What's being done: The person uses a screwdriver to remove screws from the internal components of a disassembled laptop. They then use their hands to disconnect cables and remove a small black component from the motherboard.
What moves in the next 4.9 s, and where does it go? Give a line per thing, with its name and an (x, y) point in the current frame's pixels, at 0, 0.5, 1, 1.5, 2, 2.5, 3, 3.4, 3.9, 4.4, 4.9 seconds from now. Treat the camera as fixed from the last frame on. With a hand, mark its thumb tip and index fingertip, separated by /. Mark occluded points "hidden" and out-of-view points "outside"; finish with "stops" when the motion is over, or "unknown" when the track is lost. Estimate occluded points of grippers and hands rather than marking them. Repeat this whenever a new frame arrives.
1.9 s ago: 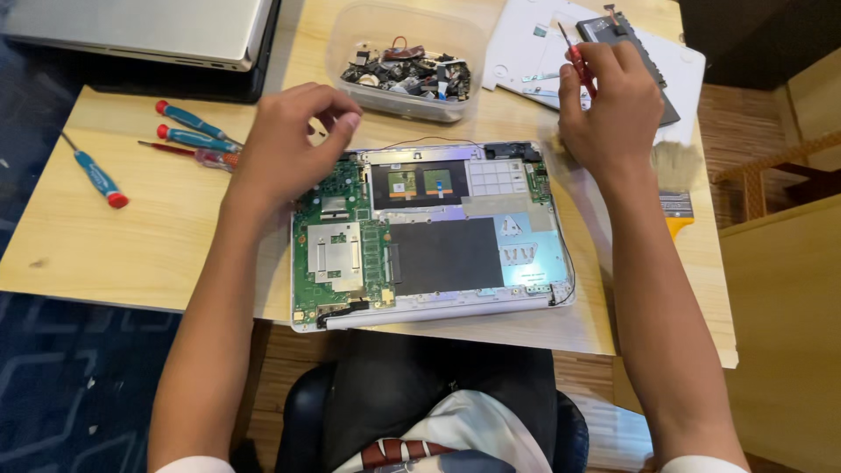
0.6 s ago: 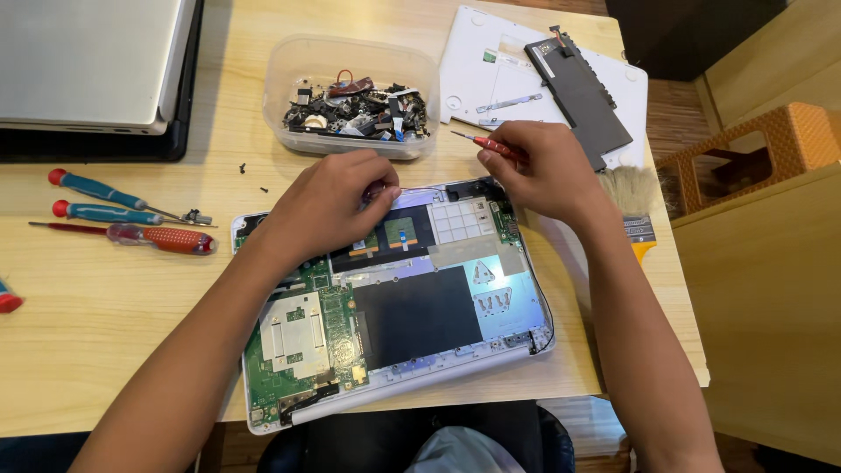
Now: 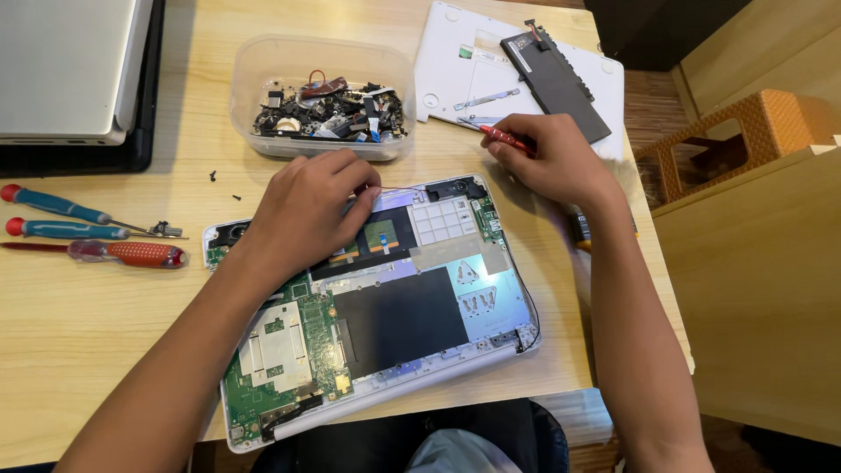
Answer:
small red screwdriver: (505, 138) (500, 156) (548, 154) (524, 172) (514, 166) (508, 165) (491, 175) (488, 177) (483, 179) (478, 182) hidden
left hand: (372, 193)/(369, 190) (373, 197)/(372, 196) (377, 202)/(383, 189) (414, 258)/(433, 209) (414, 258)/(427, 201) stops
right hand: (498, 150)/(489, 142) (489, 164)/(481, 158) (539, 160)/(542, 159) (511, 181)/(520, 174) (509, 177)/(513, 165) (511, 175)/(513, 162) (500, 174)/(526, 175) (514, 176)/(494, 181) (502, 168)/(523, 158) (508, 166)/(517, 166) (497, 178)/(486, 185)

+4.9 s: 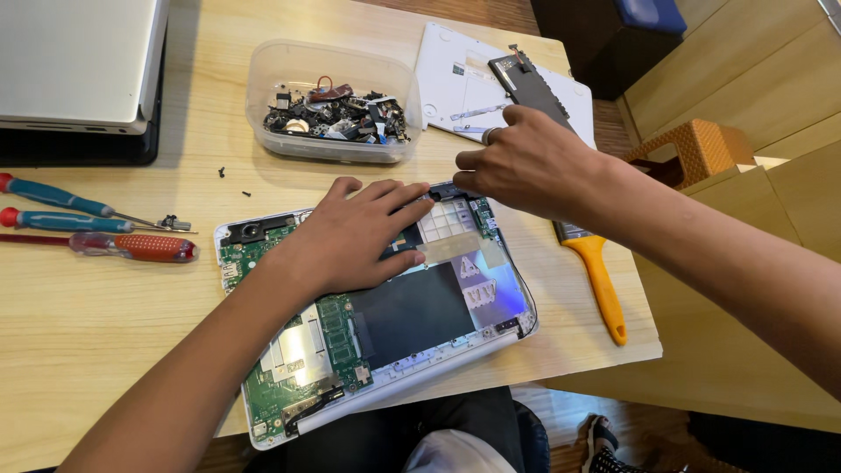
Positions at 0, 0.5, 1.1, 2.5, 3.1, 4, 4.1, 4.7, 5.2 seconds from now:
small red screwdriver: hidden hidden hidden hidden (482, 187) (498, 159) (499, 160) (524, 145) (527, 138)
left hand: (422, 254)/(433, 205) (422, 254)/(434, 203) (423, 257)/(431, 205) (423, 253)/(432, 203) (417, 204)/(423, 171) (354, 157)/(371, 153) (361, 166)/(378, 159) (434, 168)/(442, 170) (437, 158)/(435, 153)
right hand: (502, 179)/(491, 185) (507, 175)/(501, 183) (497, 171)/(524, 171) (519, 178)/(504, 178) (486, 191)/(487, 183) (488, 162)/(488, 151) (490, 163)/(490, 152) (513, 145)/(514, 137) (520, 140)/(521, 132)

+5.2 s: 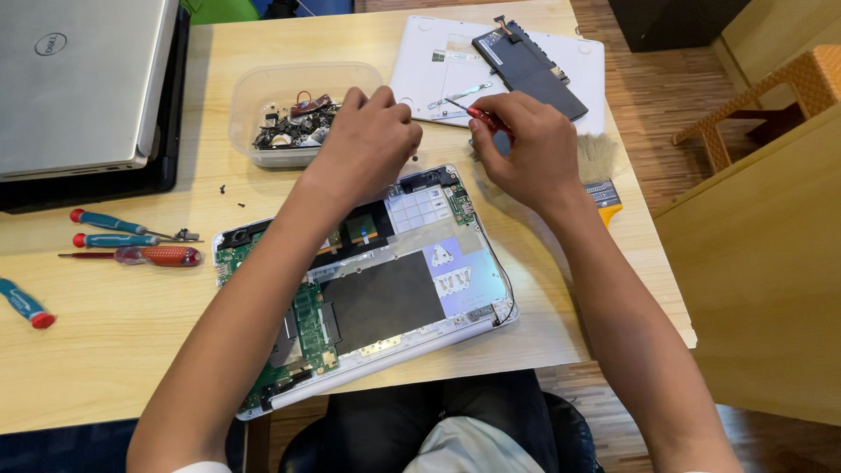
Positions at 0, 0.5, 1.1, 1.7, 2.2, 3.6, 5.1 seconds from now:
small red screwdriver: (481, 116) (462, 141) (429, 175) hidden hidden hidden (403, 163)
left hand: (411, 150)/(408, 146) (397, 202)/(404, 183) (394, 204)/(399, 187) (395, 205)/(398, 186) (396, 206)/(395, 193) (394, 203)/(395, 186) (387, 189)/(393, 179)
right hand: (473, 119)/(474, 111) (459, 143)/(456, 134) (423, 179)/(443, 174) (428, 165)/(432, 171) (421, 165)/(428, 176) (418, 156)/(429, 164) (417, 156)/(420, 153)

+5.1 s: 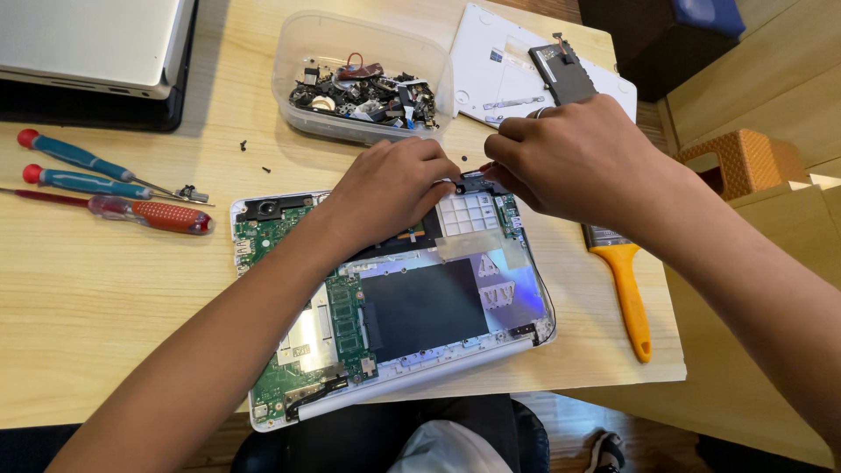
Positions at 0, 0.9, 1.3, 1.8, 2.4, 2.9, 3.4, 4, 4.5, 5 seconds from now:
small red screwdriver: (488, 168) (546, 168) (566, 168) (565, 170) (498, 206) (501, 196) (502, 178) (510, 185) (498, 203) (447, 189)
small black speaker module with wire: (477, 183) (477, 183) (477, 183) (477, 183) (477, 183) (471, 184) (472, 187) (481, 187) (463, 202) (421, 195)
left hand: (446, 188)/(451, 179) (441, 167)/(446, 168) (465, 150)/(460, 154) (445, 135)/(444, 128) (364, 187)/(360, 180) (387, 203)/(373, 188) (387, 205)/(376, 185) (389, 184)/(384, 186) (331, 171)/(337, 171) (402, 218)/(398, 214)
right hand: (507, 165)/(508, 162) (539, 170)/(547, 167) (558, 168)/(568, 166) (554, 167)/(564, 170) (495, 215)/(494, 206) (490, 205)/(485, 174) (492, 179)/(490, 176) (495, 192)/(497, 176) (478, 210)/(472, 188) (435, 196)/(422, 172)

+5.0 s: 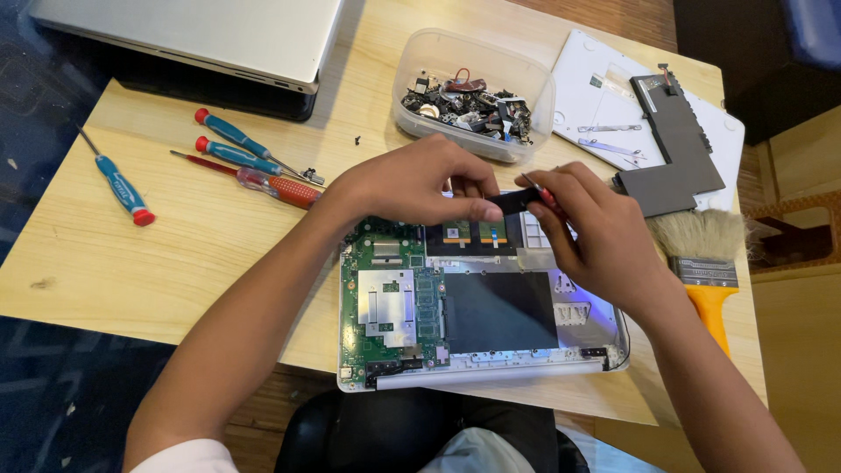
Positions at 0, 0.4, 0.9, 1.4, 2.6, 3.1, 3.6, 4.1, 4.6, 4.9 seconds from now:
small red screwdriver: (547, 197) (554, 147) (477, 186) (431, 181) (409, 189) hidden hidden hidden hidden hidden
small black speaker module with wire: (514, 201) (491, 126) (465, 168) hidden hidden hidden hidden hidden hidden hidden
left hand: (501, 218)/(495, 214) (464, 126)/(463, 127) (447, 163)/(425, 167) (384, 158)/(368, 167) (395, 162)/(382, 148) (376, 153)/(373, 145) (382, 148)/(378, 149) (387, 136)/(387, 140) (381, 150)/(393, 174) (391, 185)/(396, 177)
right hand: (534, 203)/(525, 178) (547, 166)/(536, 154) (492, 197)/(473, 180) (439, 180)/(448, 177) (427, 156)/(452, 178) (406, 166)/(413, 177) (422, 157)/(431, 174) (415, 168)/(448, 189) (428, 159)/(437, 187) (426, 170)/(439, 193)

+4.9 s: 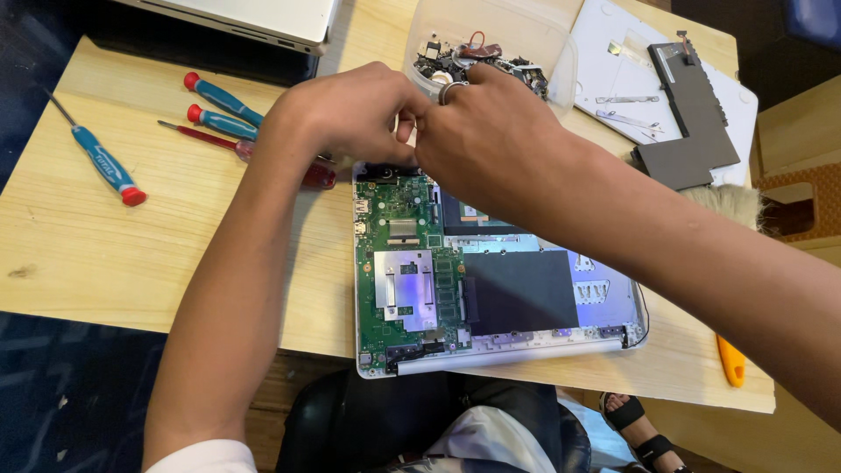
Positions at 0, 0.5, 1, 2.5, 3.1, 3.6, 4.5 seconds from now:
left hand: (408, 158)/(412, 149) (410, 161)/(420, 167) (410, 161)/(427, 166) (389, 156)/(381, 154) (411, 164)/(412, 159) (409, 162)/(425, 167) (416, 163)/(407, 165)
right hand: (448, 141)/(461, 166) (448, 127)/(451, 133) (469, 143)/(457, 141) (437, 137)/(405, 155) (462, 136)/(466, 166) (479, 133)/(463, 140) (439, 141)/(456, 156)

